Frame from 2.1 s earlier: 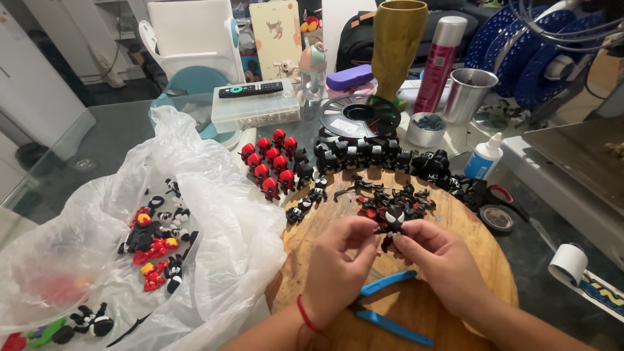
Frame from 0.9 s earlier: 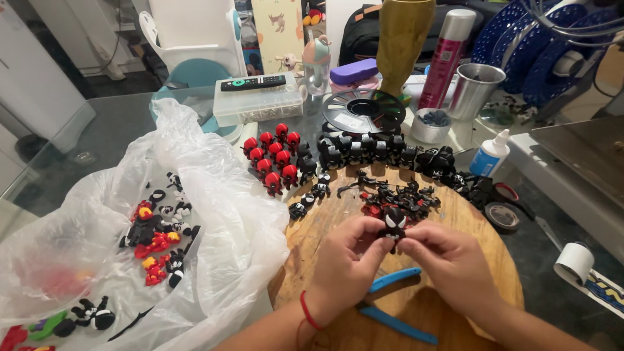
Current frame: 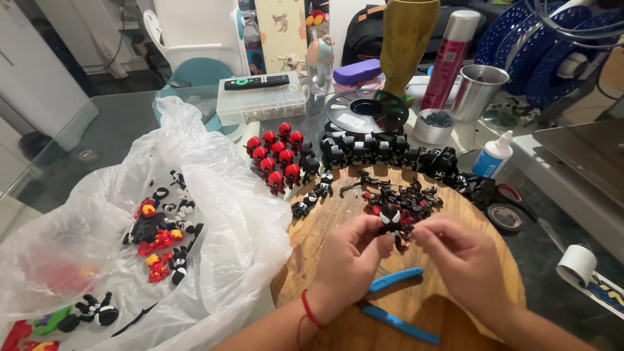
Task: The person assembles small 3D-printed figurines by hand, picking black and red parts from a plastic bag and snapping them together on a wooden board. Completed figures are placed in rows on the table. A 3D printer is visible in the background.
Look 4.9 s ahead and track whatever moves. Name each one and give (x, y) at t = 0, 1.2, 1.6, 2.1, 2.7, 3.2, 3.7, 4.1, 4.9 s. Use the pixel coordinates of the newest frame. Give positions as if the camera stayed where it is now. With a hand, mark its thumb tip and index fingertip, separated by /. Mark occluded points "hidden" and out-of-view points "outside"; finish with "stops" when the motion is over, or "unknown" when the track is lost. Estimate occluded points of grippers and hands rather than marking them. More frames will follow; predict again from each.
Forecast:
black Spider-Man figurine: (390, 223) (393, 223) (403, 232) (392, 230) (337, 194) (325, 188) stops
black Spider-Man figurine: (97, 310) (97, 310) (97, 310) (97, 310) (97, 310) (97, 310) hidden hidden (112, 303)
left hand: (393, 238)/(393, 234) (393, 237)/(393, 235) (407, 250)/(393, 230) (398, 238)/(392, 232) (346, 201)/(341, 187) (282, 169)/(292, 161) (133, 264)/(166, 247) (148, 273)/(161, 259) (117, 316)/(122, 295)
right hand: (417, 235)/(409, 241) (403, 250)/(397, 224) (400, 249)/(398, 246) (393, 257)/(387, 235) (409, 239)/(401, 228) (410, 233)/(406, 219) (411, 234)/(404, 221) (412, 233)/(404, 222) (418, 226)/(411, 215)

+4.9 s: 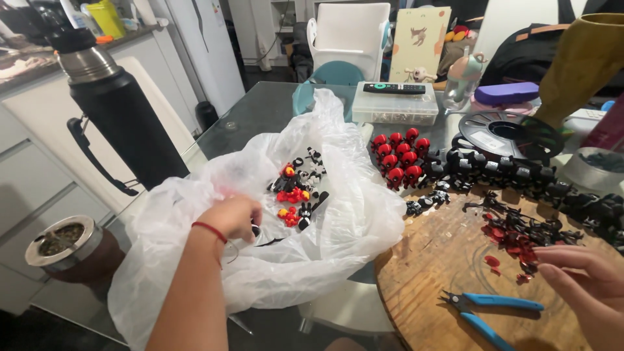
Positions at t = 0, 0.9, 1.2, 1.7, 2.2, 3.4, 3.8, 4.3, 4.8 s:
black Spider-Man figurine: (254, 229) (419, 217) (571, 239) (566, 237) (545, 241) (531, 245) (534, 244) (536, 246) (528, 243)
left hand: (248, 242)/(255, 229) (416, 229)/(407, 211) (552, 251)/(543, 239) (541, 254)/(537, 251) (538, 244)/(529, 226) (529, 243)/(531, 226) (536, 247)/(538, 223) (543, 259)/(539, 231) (534, 250)/(526, 225)
right hand: (544, 267)/(538, 254) (531, 275)/(520, 261) (537, 268)/(532, 251) (546, 263)/(538, 259) (532, 269)/(523, 259) (537, 269)/(531, 272) (525, 274)/(520, 271) (533, 276)/(529, 262) (531, 277)/(532, 262)

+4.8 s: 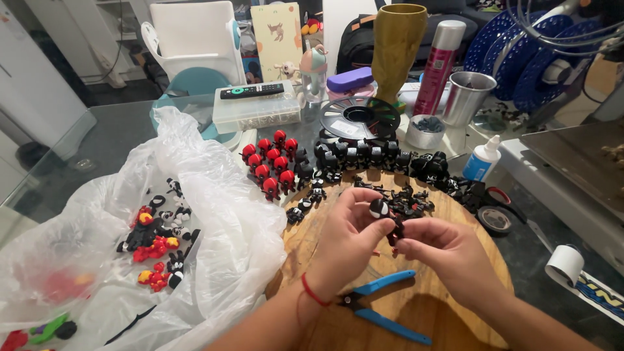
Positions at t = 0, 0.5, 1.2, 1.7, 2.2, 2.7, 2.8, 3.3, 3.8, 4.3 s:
black Spider-Man figurine: (386, 217) (385, 215) (384, 212) (389, 216) (394, 215) (355, 179) (354, 180) (334, 192) (320, 200) (320, 200)
left hand: (392, 223)/(381, 201) (394, 225)/(385, 204) (390, 217)/(376, 199) (397, 225)/(385, 202) (398, 226)/(391, 201) (368, 192)/(367, 162) (356, 190)/(363, 166) (334, 186)/(323, 159) (86, 295)/(97, 305) (134, 249)/(150, 226)
right hand: (398, 245)/(397, 230) (394, 245)/(392, 238) (395, 247)/(391, 234) (395, 246)/(386, 243) (399, 238)/(390, 246) (400, 232)/(392, 211) (400, 232)/(391, 211) (401, 233)/(392, 215) (403, 229)/(396, 212) (404, 231)/(397, 213)

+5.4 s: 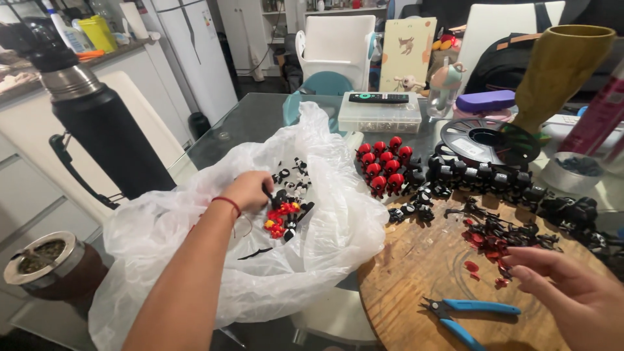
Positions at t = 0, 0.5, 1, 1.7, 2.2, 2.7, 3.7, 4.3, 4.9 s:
black Spider-Man figurine: (267, 192) (456, 238) (513, 252) (506, 256) (507, 251) (509, 255) (528, 254) stops
left hand: (257, 197)/(272, 193) (458, 244)/(465, 236) (508, 256)/(517, 235) (508, 248)/(514, 233) (506, 247)/(510, 233) (512, 249)/(517, 236) (528, 263)/(525, 244) (519, 248)/(519, 234) (520, 265)/(521, 240)
right hand: (517, 269)/(509, 252) (504, 276)/(487, 256) (519, 270)/(511, 250) (519, 269)/(507, 260) (525, 267)/(524, 269) (511, 275)/(505, 255) (513, 273)/(507, 274) (514, 276)/(506, 275) (525, 272)/(512, 266)

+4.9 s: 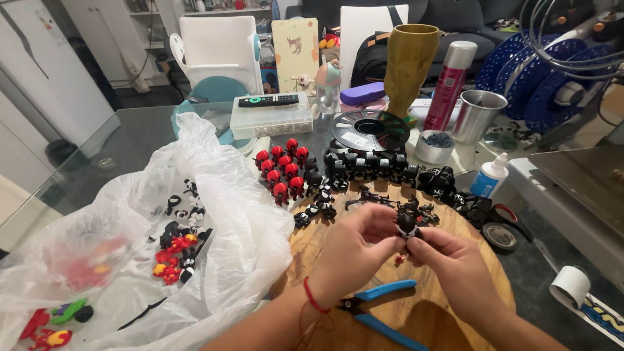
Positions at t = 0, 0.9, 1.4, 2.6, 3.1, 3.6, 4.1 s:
black Spider-Man figurine: (408, 229) (406, 226) (392, 231) (388, 222) (390, 224) (390, 225) (349, 191)
left hand: (402, 242)/(399, 218) (402, 239)/(399, 222) (400, 233)/(398, 212) (393, 225)/(393, 205) (395, 227)/(394, 206) (397, 230)/(396, 209) (358, 195)/(346, 179)
right hand: (410, 243)/(401, 241) (409, 242)/(404, 250) (393, 266)/(398, 264) (426, 234)/(404, 245) (396, 253)/(402, 246) (397, 252)/(397, 254) (407, 241)/(403, 241)

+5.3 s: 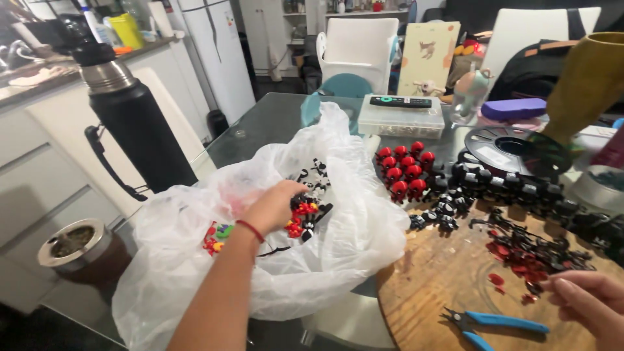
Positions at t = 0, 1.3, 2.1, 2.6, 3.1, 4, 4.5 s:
black Spider-Man figurine: (296, 201) (580, 273) (573, 275) (574, 275) (580, 273) (557, 268) (548, 263)
left hand: (281, 207)/(308, 191) (554, 282)/(553, 271) (541, 279)/(542, 277) (541, 280)/(537, 280) (549, 277)/(537, 279) (546, 285)/(548, 269) (543, 290)/(537, 263)
right hand: (560, 285)/(552, 280) (557, 285)/(552, 275) (557, 292)/(548, 283) (558, 292)/(546, 286) (562, 291)/(548, 290) (547, 295)/(559, 274) (556, 296)/(563, 291)

